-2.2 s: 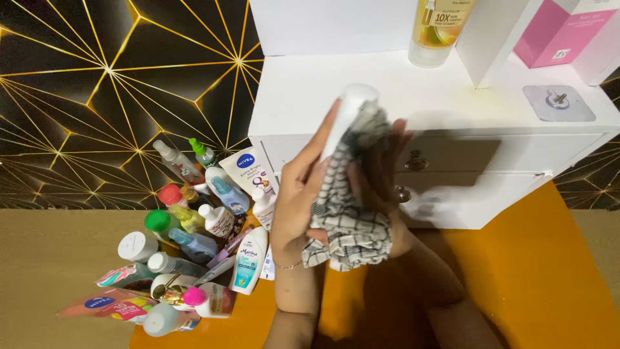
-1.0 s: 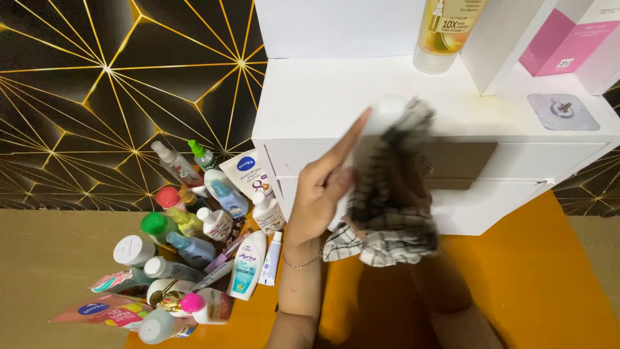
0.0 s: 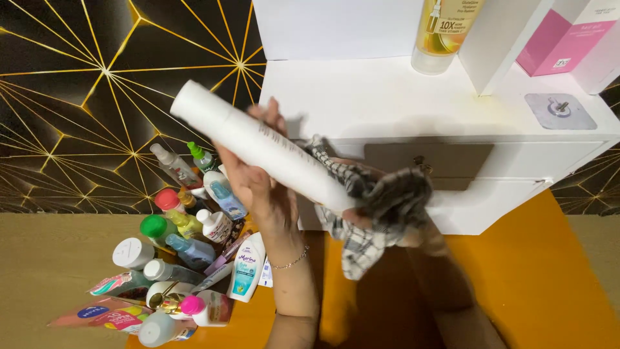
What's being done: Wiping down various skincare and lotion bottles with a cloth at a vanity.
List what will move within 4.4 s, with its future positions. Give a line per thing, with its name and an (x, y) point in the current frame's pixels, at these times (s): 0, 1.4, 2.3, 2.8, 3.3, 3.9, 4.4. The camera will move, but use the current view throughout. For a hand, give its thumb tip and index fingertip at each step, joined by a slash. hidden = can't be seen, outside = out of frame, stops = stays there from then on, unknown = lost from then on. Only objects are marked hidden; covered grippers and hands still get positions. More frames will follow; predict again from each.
white milk cleanser bottle: (266, 150) (298, 149) (299, 149) (331, 148) (248, 150) (324, 152) (300, 160)
black and white checked cloth: (373, 208) (362, 202) (360, 201) (351, 216) (320, 213) (348, 212) (336, 212)
left hand: (255, 170)/(228, 122) (260, 133)/(273, 88) (263, 141)/(266, 94) (318, 159)/(315, 112) (212, 156)/(208, 108) (301, 160)/(308, 111) (281, 167)/(282, 113)
right hand: (351, 215)/(351, 173) (355, 197)/(351, 149) (335, 206)/(335, 158) (319, 214)/(367, 145) (314, 234)/(297, 186) (333, 212)/(335, 177) (325, 207)/(329, 175)

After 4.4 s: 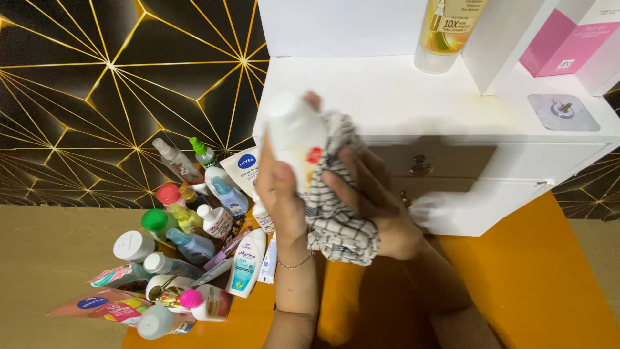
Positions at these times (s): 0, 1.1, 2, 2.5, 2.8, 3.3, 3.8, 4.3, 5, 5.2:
white milk cleanser bottle: (302, 155) (324, 132) (261, 137) (350, 130) (342, 131) (289, 130) (341, 137) (221, 138) (318, 143) (310, 140)
black and white checked cloth: (337, 208) (351, 208) (340, 216) (359, 209) (363, 210) (331, 214) (361, 209) (302, 222) (342, 207) (338, 204)
left hand: (284, 162)/(286, 109) (316, 155)/(291, 100) (288, 146)/(221, 103) (332, 141)/(336, 122) (327, 146)/(324, 110) (257, 139)/(243, 86) (323, 142)/(328, 101) (186, 146)/(198, 95) (295, 154)/(305, 92) (287, 152)/(287, 91)
right hand: (326, 203)/(331, 171) (325, 203)/(356, 152) (321, 226)/(316, 186) (323, 217)/(337, 172) (324, 219)/(331, 180) (309, 230)/(300, 186) (323, 220)/(335, 167) (304, 250)/(272, 201) (324, 219)/(332, 165) (323, 212)/(336, 156)

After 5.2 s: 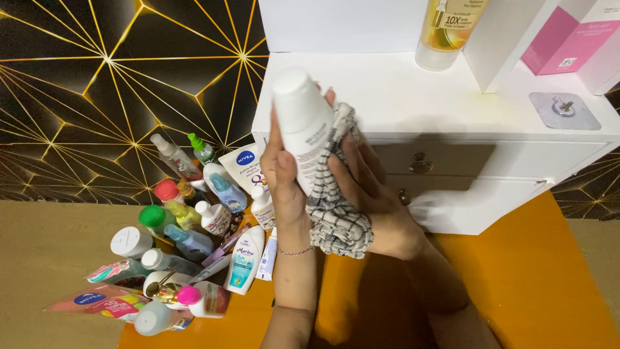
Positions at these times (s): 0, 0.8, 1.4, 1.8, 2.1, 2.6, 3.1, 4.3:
white milk cleanser bottle: (308, 141) (293, 133) (298, 152) (283, 149) (313, 145) (295, 149) (258, 146) (216, 151)
black and white checked cloth: (336, 206) (345, 210) (381, 196) (351, 214) (334, 214) (338, 219) (325, 223) (284, 234)
left hand: (285, 154)/(285, 90) (263, 142)/(261, 98) (282, 138)/(278, 94) (274, 138)/(225, 87) (304, 143)/(287, 83) (273, 142)/(268, 82) (221, 148)/(206, 101) (202, 140)/(202, 87)
right hand: (321, 214)/(335, 158) (319, 197)/(341, 137) (361, 198)/(355, 171) (347, 225)/(329, 193) (303, 238)/(311, 166) (313, 224)/(319, 176) (312, 252)/(291, 194) (280, 260)/(249, 217)

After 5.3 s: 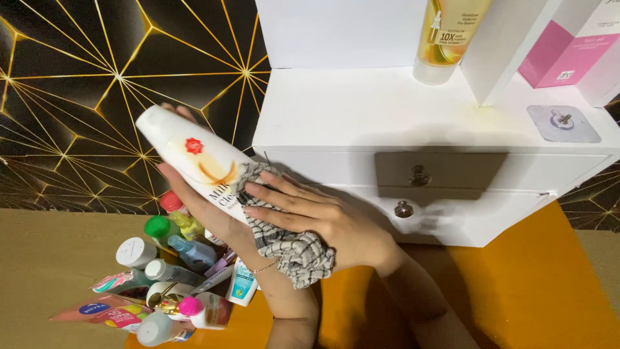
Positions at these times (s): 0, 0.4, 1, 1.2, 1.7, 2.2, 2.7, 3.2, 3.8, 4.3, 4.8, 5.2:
white milk cleanser bottle: (201, 165) (266, 149) (229, 151) (200, 163) (312, 160) (215, 164) (292, 150) (296, 144) (244, 146) (310, 140) (229, 161) (300, 137)
black and white checked cloth: (286, 238) (310, 222) (302, 229) (294, 234) (329, 214) (297, 230) (324, 215) (329, 217) (313, 222) (331, 217) (319, 229) (330, 219)
left hand: (167, 161)/(178, 113) (238, 150)/(237, 107) (197, 154)/(211, 109) (180, 162)/(188, 123) (289, 172)/(289, 110) (188, 170)/(181, 117) (257, 162)/(265, 107) (285, 151)/(279, 97) (207, 154)/(205, 109) (296, 151)/(294, 93) (193, 171)/(185, 122) (277, 139)/(270, 96)
right hand: (281, 252)/(248, 210) (292, 232)/(282, 178) (291, 240)/(268, 200) (290, 256)/(254, 212) (302, 227)/(316, 174) (285, 241)/(262, 210) (296, 228)/(301, 177) (296, 220)/(302, 173) (298, 239)/(275, 189) (300, 235)/(306, 176) (302, 249)/(279, 208) (304, 216)/(312, 158)

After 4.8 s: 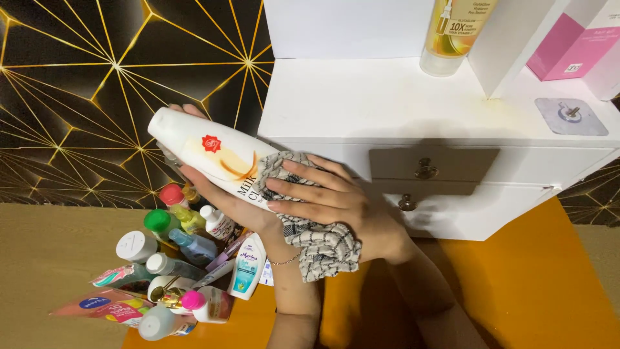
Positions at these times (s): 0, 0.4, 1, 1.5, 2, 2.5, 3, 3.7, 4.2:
white milk cleanser bottle: (221, 158) (294, 133) (239, 143) (254, 138) (313, 144) (225, 153) (261, 160) (301, 133) (300, 151)
black and white checked cloth: (315, 228) (326, 217) (309, 229) (308, 225) (333, 216) (305, 218) (348, 204) (324, 214) (334, 214)
left hand: (183, 168)/(173, 117) (270, 136)/(263, 91) (214, 143)/(217, 91) (216, 147)/(222, 93) (304, 152)/(306, 101) (185, 174)/(157, 137) (242, 154)/(240, 90) (279, 146)/(277, 84) (292, 150)/(280, 90)
right hand: (297, 248)/(273, 207) (298, 214)/(307, 155) (296, 243)/(269, 201) (290, 222)/(272, 184) (304, 210)/(323, 163) (285, 223)/(270, 181) (314, 205)/(316, 141) (294, 218)/(299, 165) (299, 218)/(319, 153)

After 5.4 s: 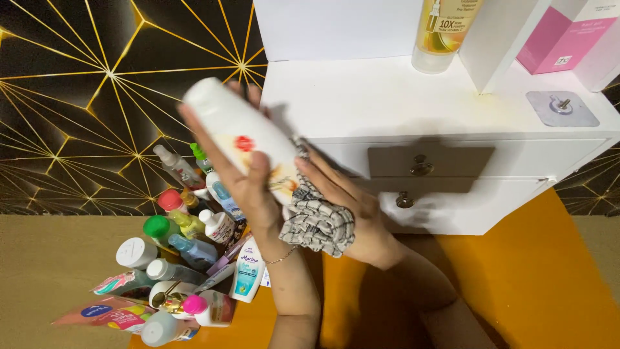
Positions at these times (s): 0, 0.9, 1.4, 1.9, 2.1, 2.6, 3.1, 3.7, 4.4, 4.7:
white milk cleanser bottle: (247, 145) (237, 132) (327, 125) (206, 154) (220, 138) (312, 133) (218, 166) (257, 135) (394, 6) (391, 4)
black and white checked cloth: (317, 215) (311, 217) (347, 203) (306, 218) (310, 219) (355, 204) (338, 211) (366, 196) (433, 64) (423, 38)
left hand: (250, 152)/(178, 115) (209, 146)/(180, 110) (324, 144)/(310, 102) (176, 176)/(163, 131) (192, 162)/(183, 116) (317, 152)/(289, 107) (193, 200)/(164, 157) (284, 159)/(218, 132) outside outside
right hand: (295, 210)/(302, 159) (296, 224)/(273, 194) (312, 210)/(321, 156) (308, 224)/(261, 195) (310, 233)/(268, 193) (324, 200)/(336, 150) (305, 219)/(289, 157) (335, 184)/(350, 139) (430, 65)/(446, 16) (425, 27)/outside

